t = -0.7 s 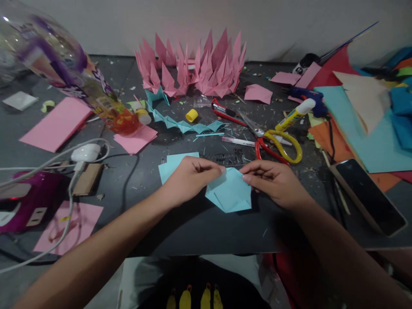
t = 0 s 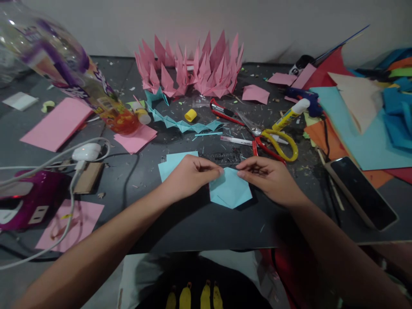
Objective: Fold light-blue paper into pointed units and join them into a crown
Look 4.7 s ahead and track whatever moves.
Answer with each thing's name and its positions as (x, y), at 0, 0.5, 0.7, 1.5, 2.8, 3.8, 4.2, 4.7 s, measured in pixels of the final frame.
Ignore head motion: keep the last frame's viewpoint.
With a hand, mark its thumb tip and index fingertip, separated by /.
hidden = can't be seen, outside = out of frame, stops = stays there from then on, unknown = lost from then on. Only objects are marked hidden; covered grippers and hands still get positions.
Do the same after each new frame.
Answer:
left hand: (223, 172)/(224, 178) (217, 174)/(220, 176) (213, 174)/(216, 176) (215, 184)/(213, 186) (215, 179)/(221, 176) (217, 175)/(220, 172) stops
right hand: (236, 175)/(236, 171) (233, 178)/(230, 175) (232, 175)/(227, 176) (229, 179)/(219, 172) (230, 176)/(228, 171) (230, 179)/(226, 182) (231, 186)/(222, 186) (238, 190)/(230, 192)

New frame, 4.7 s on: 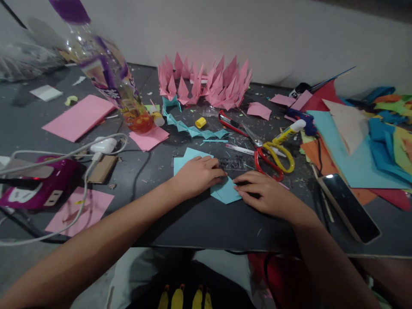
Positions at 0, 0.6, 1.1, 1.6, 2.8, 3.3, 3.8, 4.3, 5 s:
left hand: (221, 181)/(224, 176) (222, 182)/(225, 184) (215, 201)/(217, 203) (217, 194)/(219, 195) (219, 221)/(222, 210) (217, 220)/(222, 209) (221, 222)/(222, 215) (216, 200)/(220, 202) (213, 185)/(215, 182)
right hand: (240, 193)/(232, 195) (239, 194)/(238, 195) (237, 195)/(234, 194) (231, 206)/(225, 206) (239, 199)/(232, 200) (230, 192)/(228, 192) (235, 196)/(231, 196) (231, 190)/(228, 188) (229, 184)/(229, 185)

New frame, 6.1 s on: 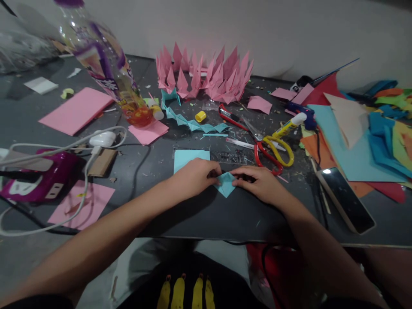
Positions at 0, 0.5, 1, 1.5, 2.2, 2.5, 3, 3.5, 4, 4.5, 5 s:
light-blue folded paper: (225, 184) (226, 184) (227, 183) (226, 183) (229, 171) (227, 167) (224, 172) (227, 171) (226, 169) (223, 177) (223, 174)
left hand: (216, 182)/(219, 180) (215, 181)/(219, 180) (213, 188)/(217, 185) (212, 195)/(215, 190) (229, 174)/(229, 175) (227, 167)/(229, 175) (229, 170)/(231, 172) (226, 166)/(233, 169) (228, 174)/(230, 170) (223, 179)/(229, 181) (219, 184)/(233, 178)
right hand: (232, 182)/(226, 176) (234, 178)/(229, 179) (240, 186)/(230, 182) (240, 191)/(226, 186) (238, 175)/(233, 177) (232, 170)/(230, 169) (230, 172)/(228, 173) (229, 171)/(229, 176) (238, 175)/(233, 175) (228, 181)/(226, 187) (233, 177)/(227, 189)

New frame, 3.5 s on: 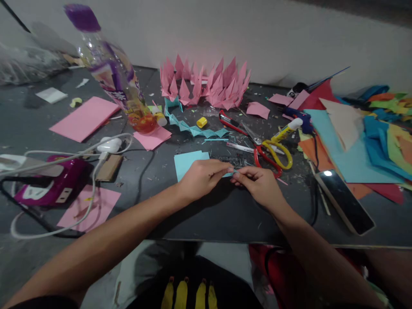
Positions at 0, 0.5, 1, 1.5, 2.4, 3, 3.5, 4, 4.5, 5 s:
left hand: (228, 170)/(235, 172) (230, 177)/(231, 174) (225, 183)/(231, 184) (222, 187)/(234, 181) (229, 175)/(225, 185) (228, 174)/(229, 171) (219, 179)/(224, 177) (218, 178)/(223, 178) (218, 184)/(224, 184) (215, 189)/(216, 188)
right hand: (231, 175)/(230, 180) (240, 178)/(235, 179) (230, 184)/(228, 189) (235, 180)/(229, 192) (231, 182)/(227, 183) (233, 177)/(232, 177) (230, 179)/(224, 173) (230, 177)/(226, 178) (233, 182)/(226, 182) (233, 184)/(226, 181)

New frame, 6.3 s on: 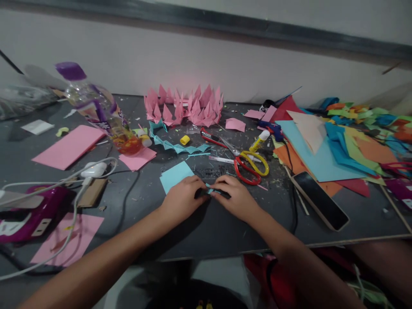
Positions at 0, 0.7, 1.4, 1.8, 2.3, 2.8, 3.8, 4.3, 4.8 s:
light-blue folded paper: (210, 191) (211, 185) (212, 183) (214, 184) (214, 183) (216, 171) stops
light-blue paper square: (176, 175) (176, 175) (176, 175) (176, 175) (176, 175) (179, 183) (204, 188) stops
left hand: (204, 197)/(206, 193) (211, 191)/(211, 191) (211, 188)/(214, 187) (211, 188)/(215, 185) (211, 188)/(214, 192) (183, 174)/(182, 162) (192, 190)/(204, 191) (197, 201)/(203, 194) (198, 202)/(201, 197)
right hand: (213, 193)/(208, 188) (215, 189)/(213, 189) (215, 188)/(213, 176) (218, 186)/(211, 184) (217, 185)/(214, 184) (225, 175)/(228, 163) (223, 190)/(213, 192) (225, 194)/(215, 197) (225, 195)/(216, 198)

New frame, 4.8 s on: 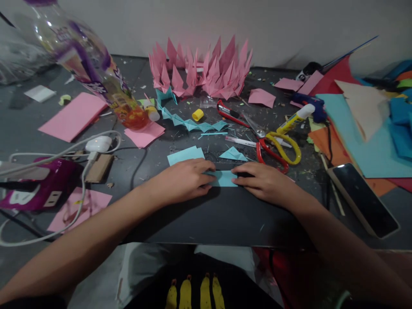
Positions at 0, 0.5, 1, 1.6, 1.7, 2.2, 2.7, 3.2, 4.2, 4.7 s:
light-blue paper square: (223, 179) (223, 178) (227, 179) (223, 178) (223, 178) (225, 176) (236, 180) (232, 189) stops
left hand: (209, 187)/(213, 182) (208, 185)/(213, 182) (214, 190)/(218, 187) (203, 184)/(211, 176) (208, 188)/(209, 177) (210, 175)/(213, 174) (222, 180)/(220, 181) (220, 172)/(213, 177) (219, 188)/(221, 186) (218, 191)/(219, 190)
right hand: (241, 182)/(230, 185) (241, 182)/(231, 185) (237, 183)/(228, 184) (243, 178)/(225, 173) (247, 177)/(229, 176) (241, 173)/(246, 181) (238, 174)/(236, 171) (232, 176)/(242, 184) (236, 185)/(228, 183) (237, 187)/(229, 184)

